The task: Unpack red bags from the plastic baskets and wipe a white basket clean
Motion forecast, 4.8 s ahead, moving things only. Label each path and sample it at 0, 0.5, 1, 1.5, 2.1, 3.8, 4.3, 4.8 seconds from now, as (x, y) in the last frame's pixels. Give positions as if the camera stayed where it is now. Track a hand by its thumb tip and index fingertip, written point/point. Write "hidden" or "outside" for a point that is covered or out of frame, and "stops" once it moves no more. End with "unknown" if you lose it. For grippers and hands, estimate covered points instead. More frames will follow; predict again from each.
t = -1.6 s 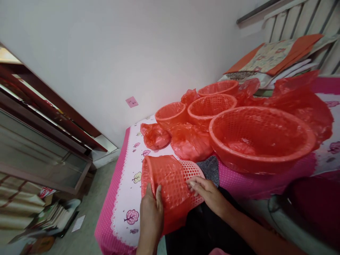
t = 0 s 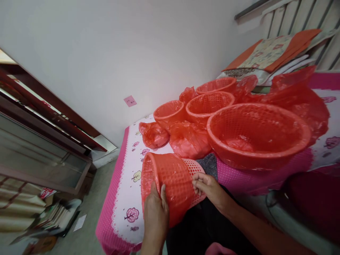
small plastic basket lined with a red bag: (171, 188) (171, 186) (170, 187) (171, 186) (170, 188) (173, 198) stops
right hand: (189, 182)/(193, 185) (189, 184)/(194, 186) (186, 187)/(193, 191) (186, 172)/(190, 177) (198, 186)/(189, 181) (185, 174)/(184, 183) (189, 171)/(187, 179) (187, 191)/(190, 194)

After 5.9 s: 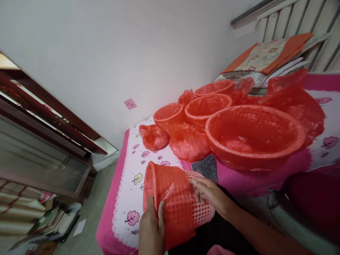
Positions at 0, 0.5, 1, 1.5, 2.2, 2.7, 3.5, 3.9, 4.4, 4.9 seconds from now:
small plastic basket lined with a red bag: (175, 203) (176, 205) (176, 206) (172, 205) (152, 178) (162, 171) (168, 173) (169, 174) (169, 172) (168, 176)
left hand: (160, 202)/(156, 196) (163, 210)/(156, 201) (161, 210)/(156, 202) (146, 206)/(147, 202) (159, 178)/(158, 174) (181, 185)/(178, 172) (142, 168)/(139, 164) (145, 168)/(140, 164) (146, 164)/(140, 158) (142, 170)/(137, 163)
right hand: (189, 180)/(191, 190) (192, 180)/(194, 183) (194, 180)/(197, 183) (200, 187)/(192, 182) (186, 196)/(183, 190) (203, 204)/(200, 202) (172, 152)/(175, 140) (176, 154)/(177, 141) (177, 152)/(178, 139) (176, 156)/(177, 141)

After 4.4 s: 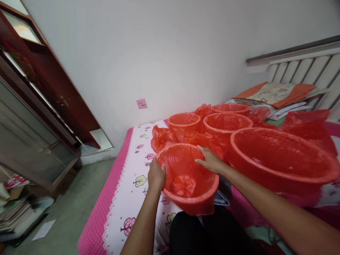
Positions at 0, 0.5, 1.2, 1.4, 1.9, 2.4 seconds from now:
small plastic basket lined with a red bag: (186, 177) (186, 182) (191, 185) (196, 191) (196, 196) (196, 202)
left hand: (163, 163)/(155, 156) (158, 169)/(151, 160) (158, 175)/(151, 166) (163, 169)/(154, 163) (165, 167)/(167, 164) (163, 174)/(165, 169)
right hand: (196, 159)/(198, 146) (196, 162)/(198, 147) (201, 164)/(202, 148) (208, 168)/(208, 151) (204, 161)/(200, 146) (179, 159)/(180, 156)

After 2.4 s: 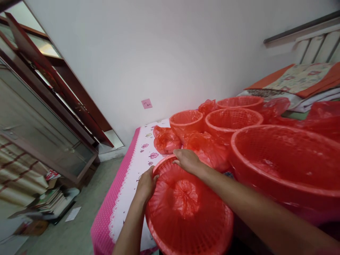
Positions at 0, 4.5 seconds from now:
left hand: (158, 176)/(160, 170) (163, 171)/(166, 172)

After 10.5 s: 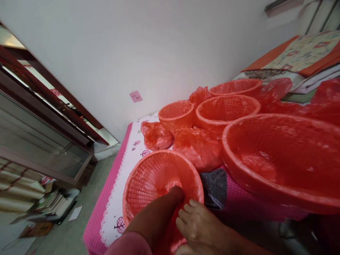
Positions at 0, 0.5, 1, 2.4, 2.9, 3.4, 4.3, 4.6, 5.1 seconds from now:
small plastic basket lined with a red bag: (164, 197) (163, 195) (167, 200) (168, 206) (167, 201) (167, 195) (164, 195) (165, 197) (158, 200)

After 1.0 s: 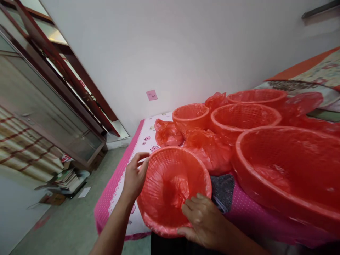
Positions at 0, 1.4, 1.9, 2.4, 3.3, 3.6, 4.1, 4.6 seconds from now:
small plastic basket lined with a red bag: (174, 190) (175, 195) (175, 190) (174, 185) (172, 184) (172, 186) (168, 186) (167, 183)
left hand: (149, 158)/(151, 156) (139, 181)/(137, 172) unknown

